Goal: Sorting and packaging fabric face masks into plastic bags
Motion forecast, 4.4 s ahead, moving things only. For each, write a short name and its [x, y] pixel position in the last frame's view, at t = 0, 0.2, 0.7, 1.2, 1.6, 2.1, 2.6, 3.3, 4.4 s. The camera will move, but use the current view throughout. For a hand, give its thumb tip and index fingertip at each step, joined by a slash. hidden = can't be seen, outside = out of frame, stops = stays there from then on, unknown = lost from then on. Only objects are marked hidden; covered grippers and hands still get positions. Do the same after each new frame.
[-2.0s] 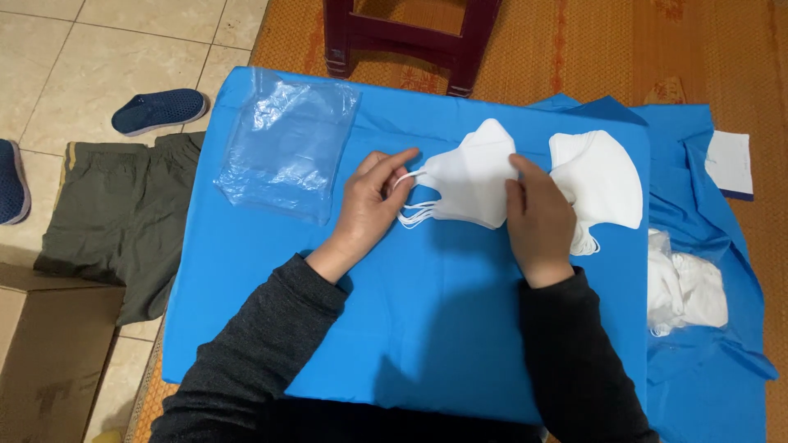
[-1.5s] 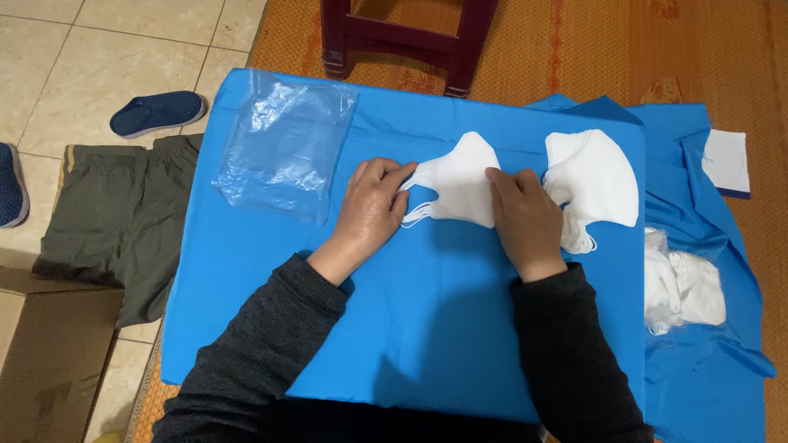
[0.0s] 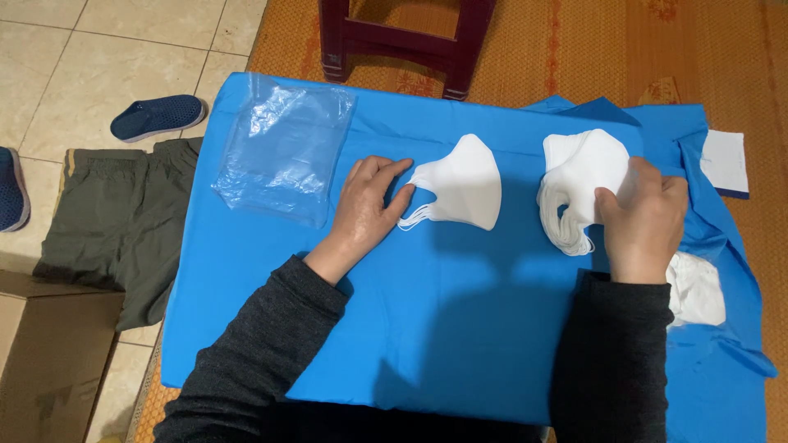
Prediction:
white fabric face mask: [591, 172] [592, 172] [592, 172] [593, 173] [565, 170] [469, 175] [460, 181] stops
white fabric face mask: hidden hidden hidden hidden hidden [597, 178] [597, 178] [597, 178] [572, 164]
left hand: [411, 187]/[409, 159] [411, 186]/[409, 158] [411, 186]/[409, 159] [411, 186]/[409, 158] [423, 200]/[420, 147] [411, 183]/[414, 153] [408, 197]/[413, 173] [418, 190]/[411, 161] [423, 192]/[417, 154]
right hand: [601, 197]/[637, 159] [603, 197]/[635, 165] [605, 197]/[635, 174] [614, 195]/[646, 163] [602, 191]/[615, 183] [508, 184]/[513, 159] [494, 189]/[492, 173] [605, 184]/[632, 159] [607, 184]/[618, 182]

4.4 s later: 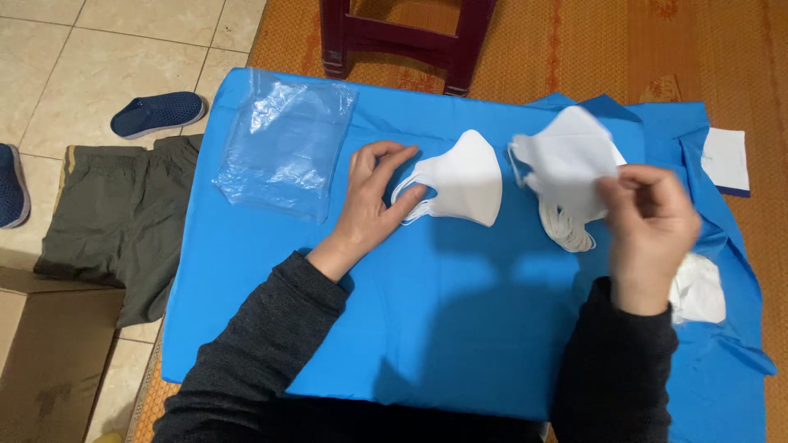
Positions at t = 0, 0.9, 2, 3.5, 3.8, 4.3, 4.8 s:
white fabric face mask: [571, 160] [465, 175] [463, 178] [463, 178] [463, 178] hidden hidden
white fabric face mask: hidden [599, 176] [594, 172] [600, 170] [541, 178] [471, 172] [462, 177]
left hand: [422, 188]/[416, 150] [405, 190]/[413, 164] [415, 187]/[409, 150] [416, 187]/[406, 145] [431, 213]/[415, 139] [411, 178]/[409, 141] [408, 189]/[416, 161]
right hand: [607, 181]/[617, 178] [502, 188]/[495, 168] [603, 192]/[638, 171] [637, 182]/[647, 183] [571, 197]/[585, 193] [512, 186]/[519, 162] [498, 188]/[491, 170]

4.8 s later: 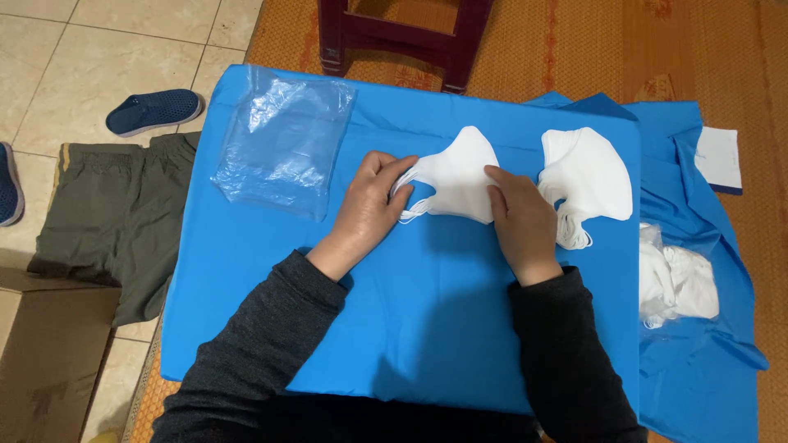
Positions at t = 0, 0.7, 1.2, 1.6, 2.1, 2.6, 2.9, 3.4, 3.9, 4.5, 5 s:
white fabric face mask: [595, 174] [595, 174] [589, 168] [597, 167] [496, 165] [467, 167] [459, 173] stops
left hand: [406, 186]/[413, 158] [413, 185]/[407, 149] [411, 184]/[407, 149] [409, 182]/[406, 149] [434, 226]/[425, 138] [409, 176]/[410, 142] [404, 186]/[413, 156] [403, 189]/[410, 162] [409, 183]/[409, 158] [410, 183]/[408, 157] [422, 187]/[410, 139]
right hand: [495, 185]/[489, 167] [604, 188]/[656, 157] [604, 193]/[636, 173] [637, 185]/[641, 184] [542, 188]/[550, 171] [509, 188]/[510, 160] [498, 186]/[491, 164] [506, 188]/[500, 173] [604, 189]/[653, 163] [602, 190]/[630, 173] [627, 176]/[641, 180]

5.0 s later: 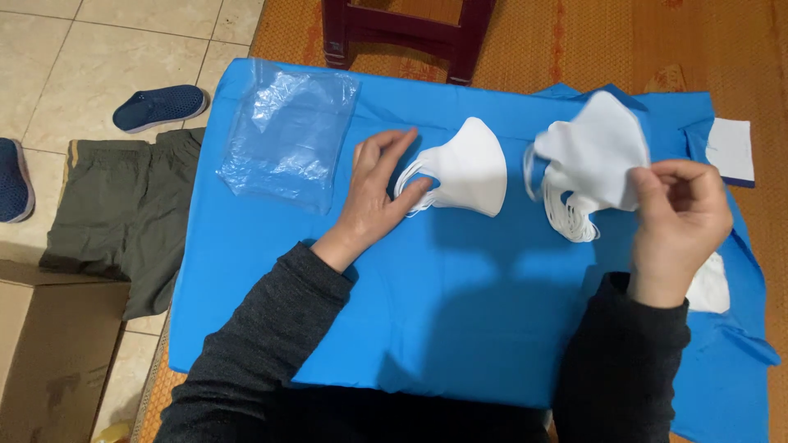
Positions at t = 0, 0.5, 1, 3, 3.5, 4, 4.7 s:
white fabric face mask: [596, 150] [491, 158] [467, 168] stops
left hand: [427, 183]/[415, 134] [424, 176]/[416, 125] [412, 178]/[421, 149] [416, 174]/[416, 142] [418, 180]/[417, 147] [423, 179]/[419, 145] [419, 174]/[418, 148]
right hand: [638, 170]/[653, 174] [532, 178]/[545, 149] [506, 179]/[498, 159] unknown

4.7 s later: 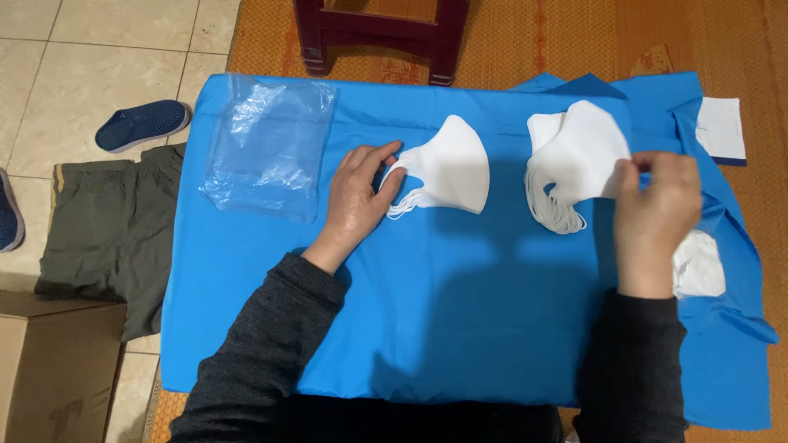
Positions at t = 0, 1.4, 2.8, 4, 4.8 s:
white fabric face mask: [585, 151] [586, 159] [452, 162] stops
left hand: [401, 169]/[399, 143] [397, 168]/[397, 143] [392, 184]/[396, 152] [401, 172]/[396, 145] [401, 172]/[396, 145]
right hand: [628, 165]/[637, 162] [605, 174]/[630, 150] [493, 166]/[491, 145] [592, 176]/[623, 148] [596, 177]/[622, 137]

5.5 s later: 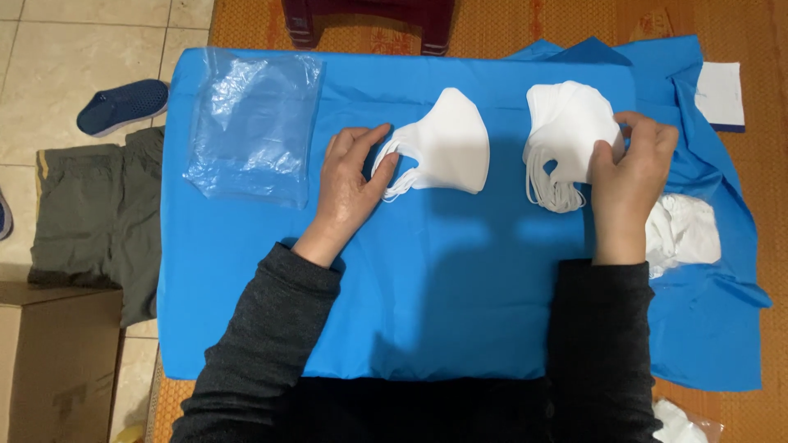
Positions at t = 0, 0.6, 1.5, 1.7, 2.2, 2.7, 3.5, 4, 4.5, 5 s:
white fabric face mask: [580, 130] [576, 132] [589, 134] [548, 141] [457, 137] [447, 141] [450, 142] [450, 142] [450, 142] hidden
white fabric face mask: hidden hidden hidden hidden [582, 133] [582, 133] [582, 133] [593, 124] [489, 142] [450, 137]
left hand: [394, 155]/[387, 125] [394, 154]/[387, 125] [398, 157]/[386, 119] [409, 185]/[388, 108] [390, 150]/[385, 114] [392, 159]/[391, 128] [392, 153]/[388, 124] [394, 155]/[387, 122] [426, 191]/[401, 116] [386, 150]/[390, 120]
right hand: [608, 148]/[620, 119] [609, 148]/[619, 112] [632, 137]/[635, 134] [586, 149]/[594, 145] [496, 147]/[507, 116] [487, 148]/[476, 137] [599, 149]/[625, 127] [633, 143]/[641, 138] [531, 171]/[542, 143] [492, 159]/[493, 131]

